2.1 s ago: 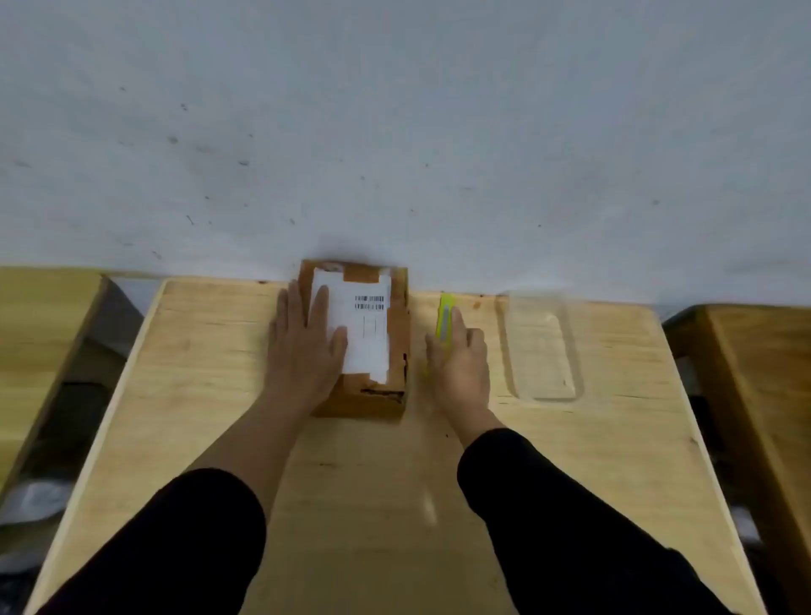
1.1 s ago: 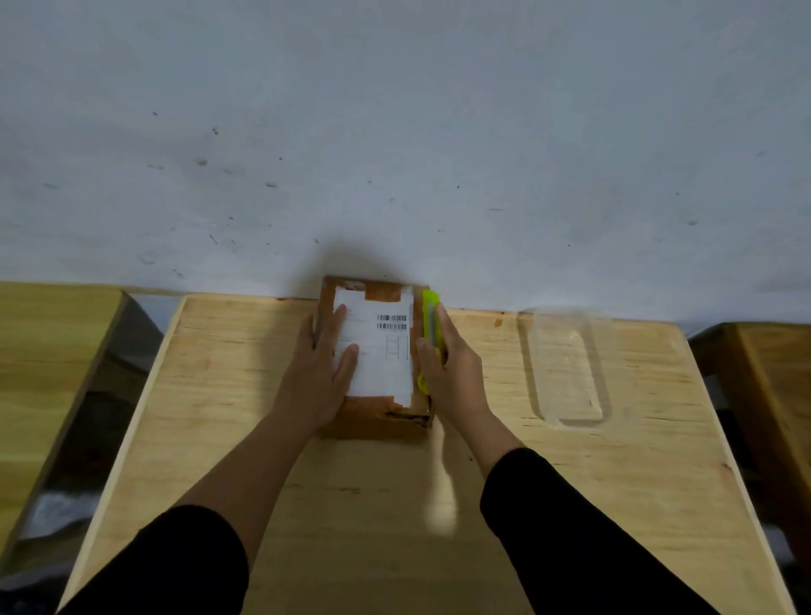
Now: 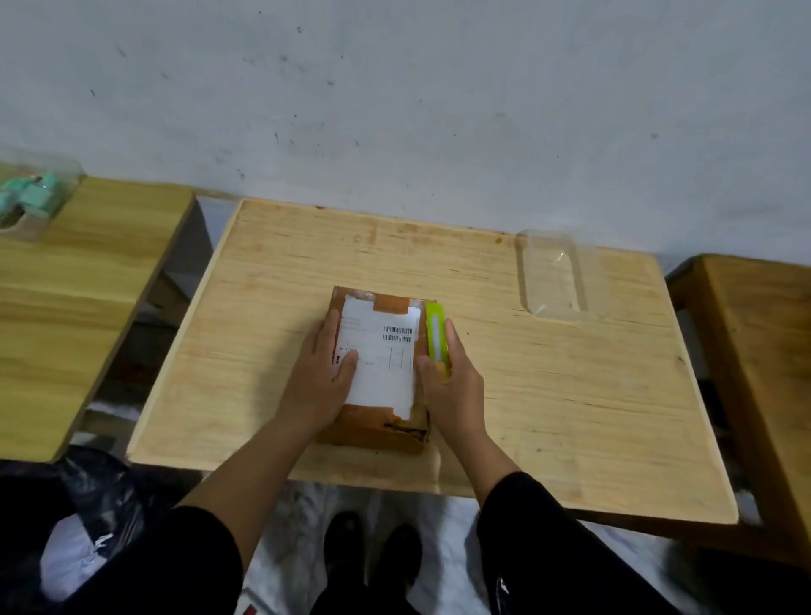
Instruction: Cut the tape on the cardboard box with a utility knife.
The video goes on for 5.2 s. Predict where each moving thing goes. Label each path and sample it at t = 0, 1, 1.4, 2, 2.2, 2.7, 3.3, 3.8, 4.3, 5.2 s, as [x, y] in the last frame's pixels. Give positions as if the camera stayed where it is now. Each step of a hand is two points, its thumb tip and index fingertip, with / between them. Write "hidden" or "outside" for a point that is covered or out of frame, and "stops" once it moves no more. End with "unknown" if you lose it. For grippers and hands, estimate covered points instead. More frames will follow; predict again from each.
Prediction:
yellow-green utility knife: [437, 339] [423, 331] [430, 300] [412, 283] [410, 282] [408, 278] [435, 283] [458, 288] [465, 312] [454, 381]
left hand: [353, 346]/[334, 305] [351, 335]/[324, 299] [351, 328]/[324, 292] [353, 319]/[326, 286] [354, 322]/[329, 286] [358, 316]/[330, 284] [350, 318]/[332, 284] [351, 317]/[331, 285] [350, 327]/[332, 288] [344, 354]/[329, 316]
right hand: [427, 353]/[451, 313] [423, 334]/[423, 308] [444, 311]/[437, 281] [429, 280]/[404, 271] [428, 277]/[402, 270] [424, 272]/[396, 268] [449, 281]/[420, 277] [474, 285]/[447, 282] [479, 324]/[469, 298] [460, 389]/[458, 360]

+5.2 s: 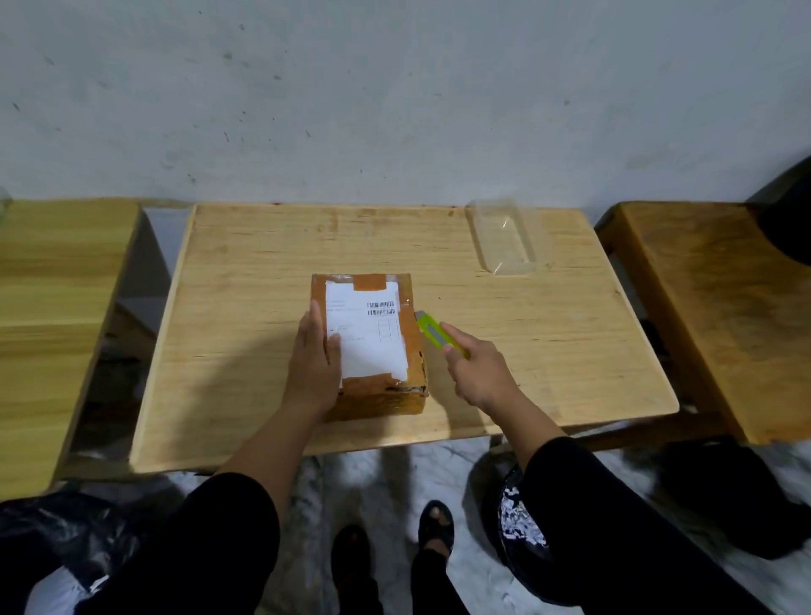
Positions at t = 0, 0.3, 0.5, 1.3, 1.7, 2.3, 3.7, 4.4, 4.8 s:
yellow-green utility knife: [438, 336] [443, 352] [445, 360] [418, 364] [382, 372] [371, 373] [419, 341] [419, 342] [422, 360]
right hand: [445, 341]/[439, 318] [453, 357]/[442, 332] [458, 366]/[444, 342] [438, 371]/[413, 346] [400, 368]/[368, 360] [389, 358]/[354, 362] [443, 340]/[417, 327] [425, 356]/[415, 320] [425, 376]/[424, 333]

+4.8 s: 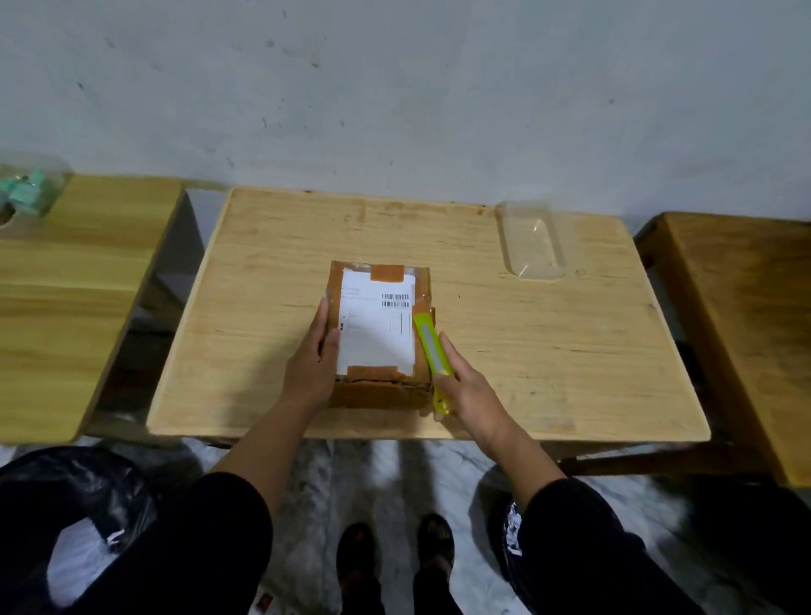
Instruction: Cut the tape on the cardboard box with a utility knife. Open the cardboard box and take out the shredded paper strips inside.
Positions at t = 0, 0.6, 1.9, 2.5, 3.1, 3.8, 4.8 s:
brown cardboard box with white label: [379, 332] [380, 331] [376, 320] [382, 311] [384, 316] [393, 290] [387, 295]
yellow-green utility knife: [433, 355] [473, 299] [472, 241] stops
left hand: [338, 325]/[326, 293] [336, 326]/[324, 295] [336, 297]/[322, 273] [356, 341]/[314, 303] [352, 347]/[319, 296] [373, 315]/[336, 266] [395, 348]/[380, 263]
right hand: [434, 371]/[437, 328] [471, 316]/[482, 296] [422, 278]/[417, 262] [410, 345]/[457, 318] [427, 300]/[459, 276] [417, 286]/[440, 246] [389, 346]/[400, 268]

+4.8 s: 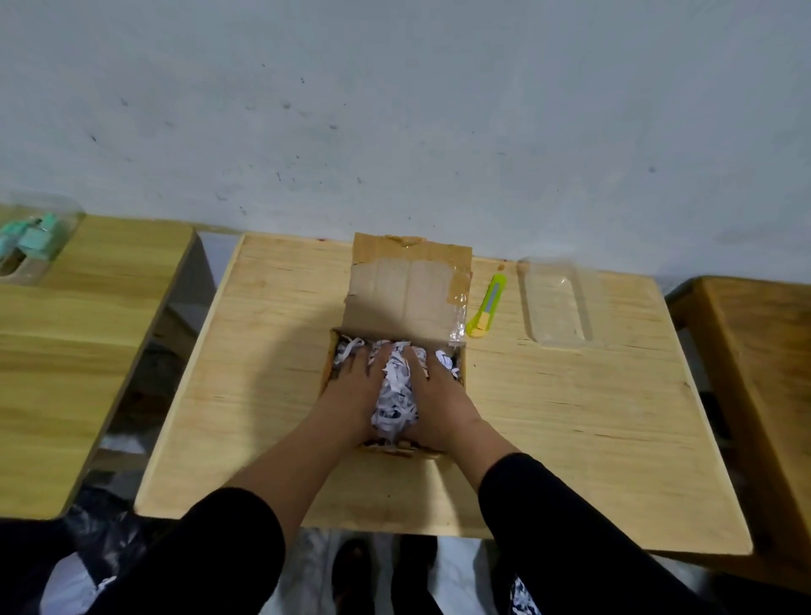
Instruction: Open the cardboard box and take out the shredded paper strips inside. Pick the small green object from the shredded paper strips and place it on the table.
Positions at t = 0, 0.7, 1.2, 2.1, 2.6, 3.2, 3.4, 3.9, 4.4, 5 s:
bunch of white shredded paper strips: [395, 387] [392, 389] [390, 385] [543, 373] [596, 445] [586, 440] [589, 444] [576, 438] stops
left hand: [395, 428]/[386, 335] [386, 417]/[380, 344] [376, 420]/[380, 336] [527, 409]/[560, 315] [594, 475]/[602, 401] [582, 470]/[575, 394] [593, 465]/[579, 403] [541, 412]/[546, 391] [572, 455]/[565, 427] [556, 446]/[548, 427]
right hand: [388, 427]/[407, 341] [385, 409]/[397, 347] [381, 411]/[394, 342] [543, 409]/[566, 321] [601, 470]/[613, 399] [608, 463]/[612, 383] [614, 453]/[611, 395] [623, 423]/[624, 415] [611, 447]/[604, 447] [599, 428]/[604, 429]

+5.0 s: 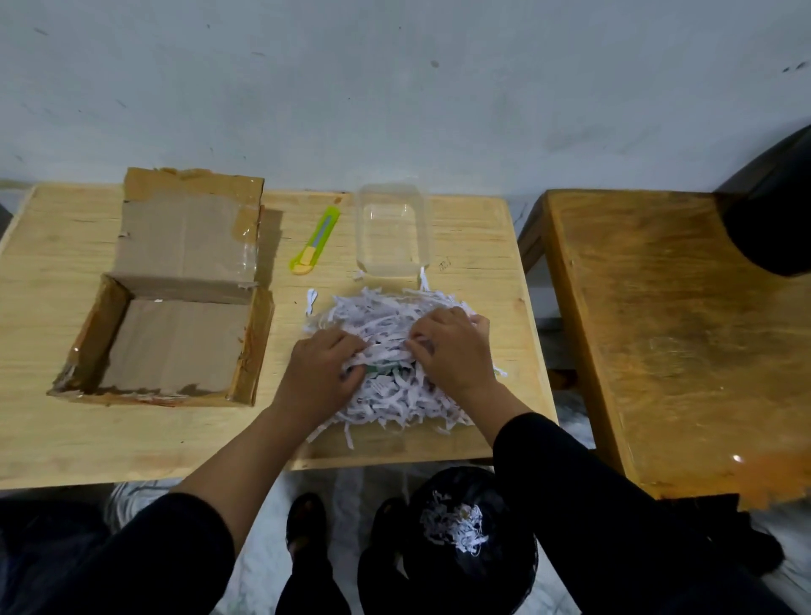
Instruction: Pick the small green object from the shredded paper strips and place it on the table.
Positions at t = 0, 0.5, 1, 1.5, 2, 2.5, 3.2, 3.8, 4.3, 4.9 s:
small mint-green stapler-like object: hidden hidden hidden [382, 335] [377, 334] [381, 333] [381, 335] [406, 274] [476, 237] [457, 234]
left hand: [361, 365]/[362, 349] [376, 360]/[382, 335] [359, 360]/[359, 322] [353, 307]/[351, 287] [373, 344]/[372, 330] [365, 348]/[362, 323] [357, 348]/[357, 321] [355, 352]/[348, 322] [355, 353]/[349, 323] [351, 346]/[352, 325]
right hand: [409, 343]/[416, 343] [403, 349]/[390, 327] [411, 351]/[398, 324] [427, 306]/[419, 296] [404, 338]/[388, 331] [419, 328]/[403, 309] [414, 341]/[402, 313] [424, 299]/[437, 278] [475, 255]/[489, 255] [478, 251]/[492, 248]

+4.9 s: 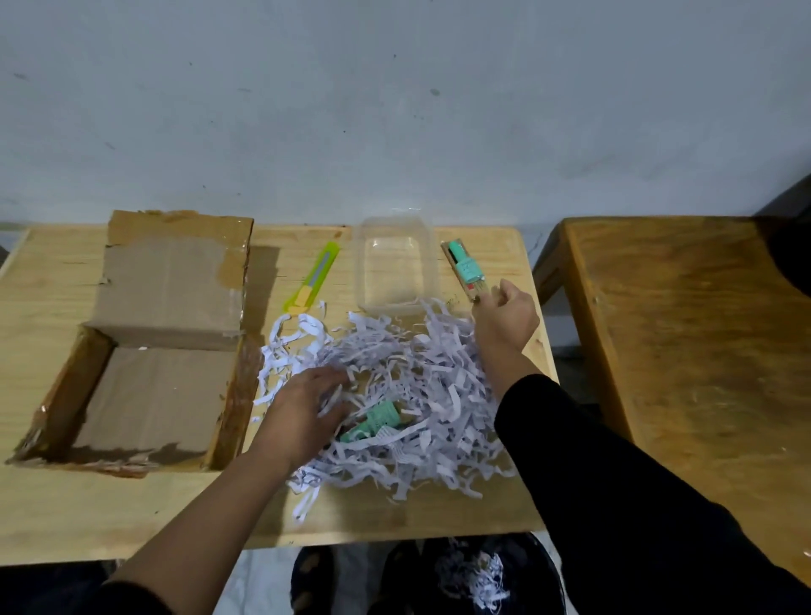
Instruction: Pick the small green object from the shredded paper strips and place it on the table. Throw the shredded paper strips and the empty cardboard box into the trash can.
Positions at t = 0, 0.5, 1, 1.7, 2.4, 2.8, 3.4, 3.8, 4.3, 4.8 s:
bunch of white shredded paper strips: [393, 399] [393, 399] [393, 399] [393, 399] [393, 399] [393, 399] [396, 413] [396, 417] [424, 404] [598, 531]
small mint-green stapler-like object: [376, 420] [375, 426] [379, 423] [455, 337] [516, 273] [499, 266] stops
left hand: [346, 399]/[348, 374] [366, 449]/[367, 411] [355, 453]/[356, 409] [370, 434]/[361, 398] [383, 420]/[382, 373] [381, 419]/[382, 375] [346, 480]/[364, 356] [372, 451]/[389, 355] [384, 423]/[416, 382] [551, 557]/[652, 515]
right hand: [488, 289]/[504, 285] [388, 408]/[384, 387] [402, 423]/[391, 402] [460, 372]/[490, 349] [519, 285]/[541, 283] [513, 287]/[530, 280] [436, 459]/[463, 347] [395, 451]/[407, 369] [440, 439]/[446, 373] [621, 610]/[665, 534]

